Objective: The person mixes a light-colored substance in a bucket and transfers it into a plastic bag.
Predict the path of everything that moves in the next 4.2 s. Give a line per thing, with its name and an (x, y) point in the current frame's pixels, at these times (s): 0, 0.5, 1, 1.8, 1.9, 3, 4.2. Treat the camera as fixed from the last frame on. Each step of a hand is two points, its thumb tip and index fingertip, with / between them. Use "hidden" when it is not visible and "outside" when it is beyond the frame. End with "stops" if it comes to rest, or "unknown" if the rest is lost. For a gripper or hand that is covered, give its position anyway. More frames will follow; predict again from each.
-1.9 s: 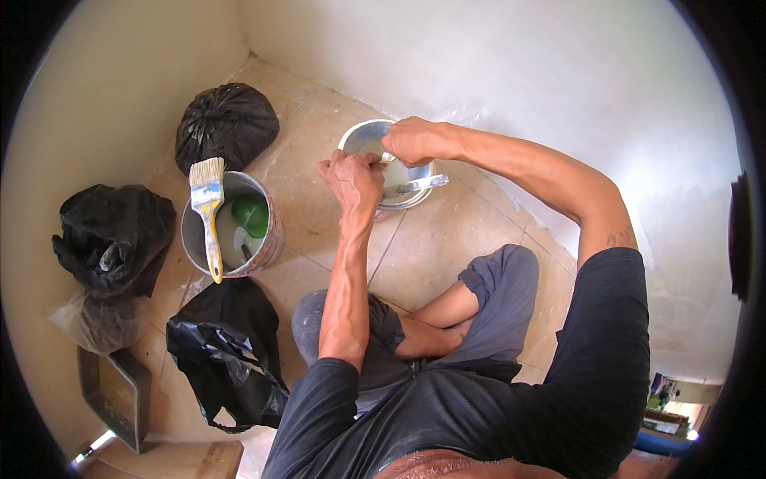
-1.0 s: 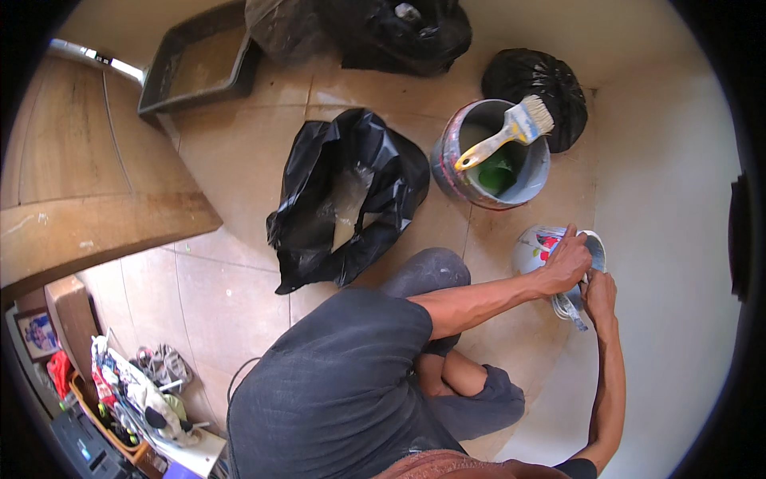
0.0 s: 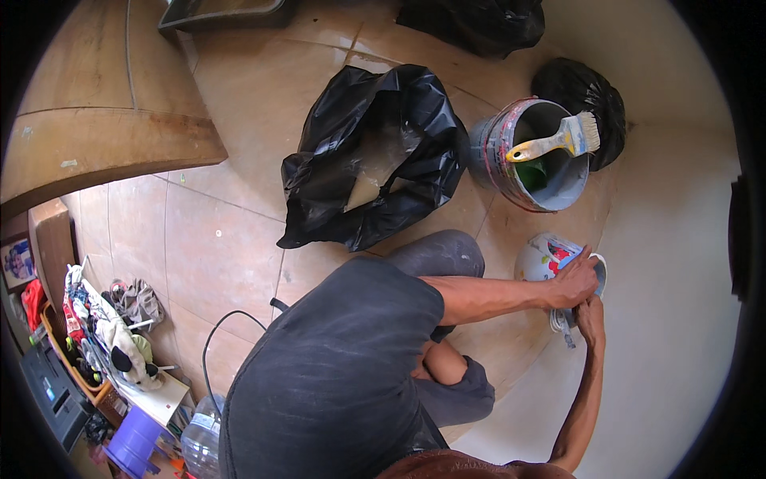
small plastic packet of white paste: hidden hidden (584, 281) (572, 284) (572, 285) (575, 292) (580, 302)
left hand: (582, 290)/(579, 286) (587, 302)/(584, 300) (591, 287)/(582, 299) (572, 289)/(576, 289) (572, 288)/(576, 289) (578, 281)/(580, 298) (579, 289)/(580, 303)
right hand: (580, 294)/(575, 303) (572, 292)/(574, 282) (580, 292)/(575, 295) (569, 301)/(567, 307) (570, 300)/(568, 307) (563, 316)/(569, 313) (576, 310)/(573, 314)

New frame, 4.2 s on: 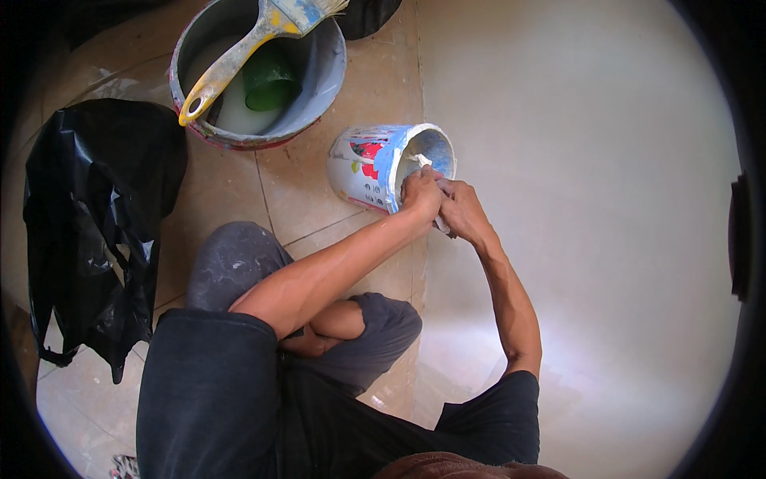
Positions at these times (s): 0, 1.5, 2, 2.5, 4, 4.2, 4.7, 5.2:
small plastic packet of white paste: (433, 177) (422, 161) (429, 170) (436, 180) (444, 191) (442, 174) (447, 173) (440, 172)
left hand: (424, 164)/(435, 175) (438, 168)/(436, 169) (424, 150)/(424, 150) (422, 163)/(425, 158) (435, 180)/(431, 174) (430, 189)/(420, 188) unknown
right hand: (433, 191)/(433, 194) (422, 155)/(430, 162) (435, 180)/(434, 176) (449, 190)/(451, 180) (447, 169)/(444, 178) (444, 161)/(444, 166) (445, 168)/(449, 163) (442, 167)/(446, 163)

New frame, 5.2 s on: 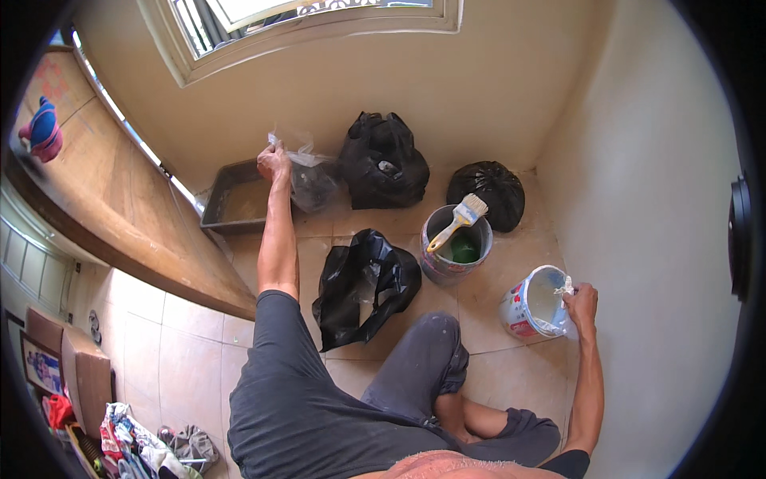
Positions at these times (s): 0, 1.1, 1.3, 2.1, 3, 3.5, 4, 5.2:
small plastic packet of white paste: (567, 299) (560, 288) (558, 288) (414, 254) (329, 232) hidden hidden hidden
translucent plastic bag with dark contents: (306, 177) (306, 224) (310, 222) (317, 229) (301, 205) (324, 183) stops
left hand: (280, 140)/(280, 147) (281, 188)/(282, 190) (284, 190)/(285, 193) (294, 195)/(298, 194) (283, 170)/(294, 168) (298, 150)/(297, 152) (454, 169)/(454, 163) (528, 280)/(528, 273)
right hand: (567, 295)/(571, 293) (559, 291)/(565, 287) (554, 294)/(561, 290) (402, 232)/(398, 232) (325, 235)/(325, 221) (582, 324)/(596, 315) (562, 318)/(578, 316) (565, 323)/(568, 327)

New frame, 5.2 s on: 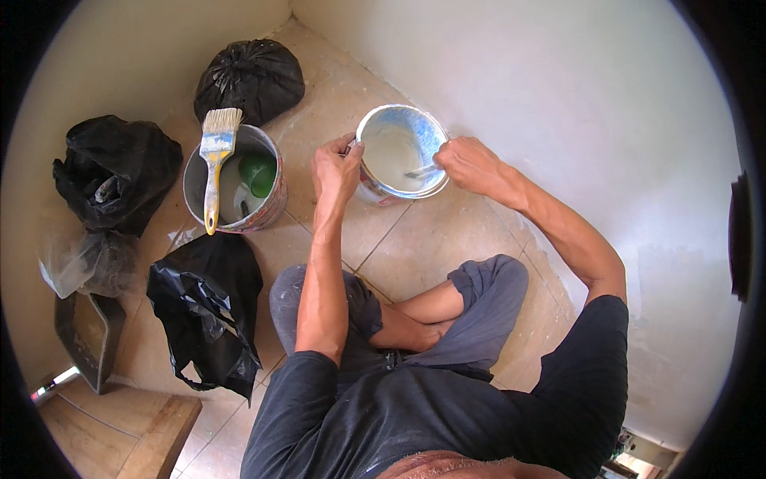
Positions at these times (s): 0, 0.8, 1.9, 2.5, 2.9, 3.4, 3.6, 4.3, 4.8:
paint-stained metal stirring tool: (425, 171) (428, 154) (392, 145) (414, 148) (386, 132) (417, 177) (391, 169) (412, 178) (396, 128)
right hand: (447, 162)/(453, 164) (448, 145)/(451, 149) (413, 146)/(417, 149) (433, 135)/(439, 135) (401, 124)/(411, 123) (434, 167)/(440, 166) (405, 158)/(411, 158) (429, 171)/(433, 170) (416, 119)/(423, 120)

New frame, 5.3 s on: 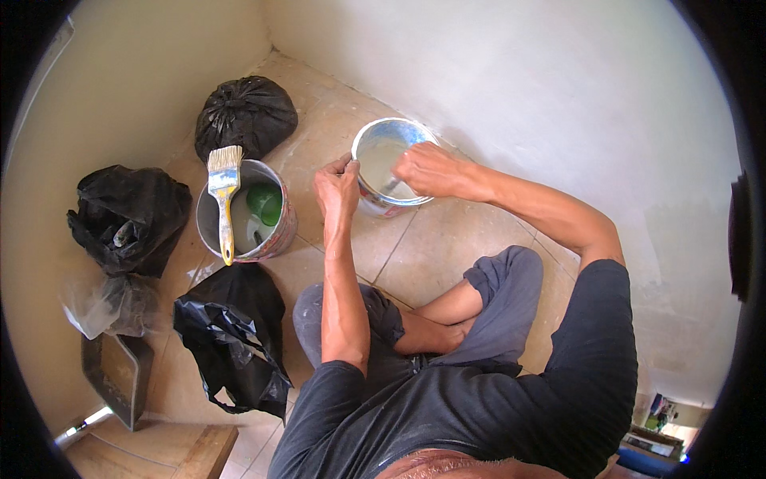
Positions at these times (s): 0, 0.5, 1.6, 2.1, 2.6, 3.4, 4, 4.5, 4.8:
paint-stained metal stirring tool: (393, 182) (413, 158) (386, 181) (396, 150) (419, 182) (418, 181) (400, 184) (378, 156) (409, 183)
right hand: (408, 173)/(414, 173) (429, 153)/(435, 152) (408, 175)/(413, 173) (414, 138)/(419, 137) (432, 165)/(437, 162) (430, 158)/(434, 155) (417, 173)/(422, 169) (397, 156)/(404, 153) (424, 170)/(428, 164)

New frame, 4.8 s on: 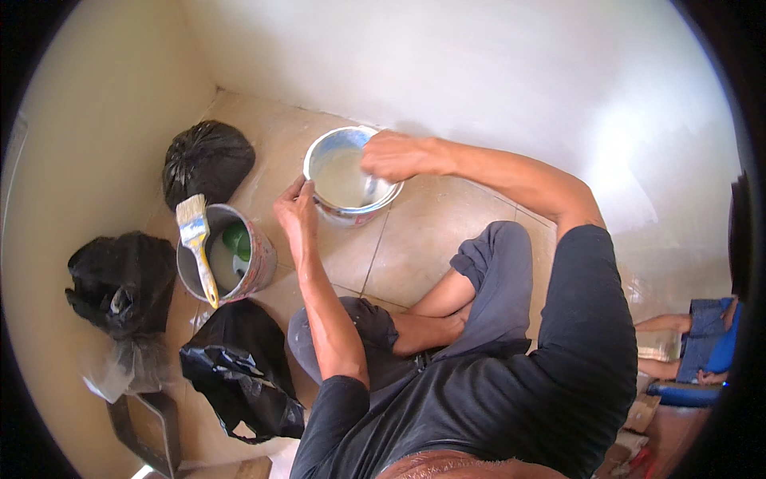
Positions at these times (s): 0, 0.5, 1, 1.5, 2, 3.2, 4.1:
paint-stained metal stirring tool: (371, 188) (337, 173) (342, 183) (369, 162) (341, 174) (367, 161) (372, 179)
open black plastic bag of powder: (242, 371) (242, 371) (242, 371) (242, 371) (242, 371) (245, 369) (254, 359)
left hand: (310, 184)/(305, 176) (312, 183)/(307, 176) (312, 183)/(308, 176) (316, 181)/(312, 173) (316, 179)/(312, 173) (269, 391)/(266, 391) (276, 347)/(247, 351)
right hand: (382, 171)/(385, 165) (358, 163)/(362, 159) (356, 160)/(363, 157) (388, 154)/(397, 151) (359, 158)/(359, 159) (368, 141)/(374, 137) (377, 162)/(382, 155)

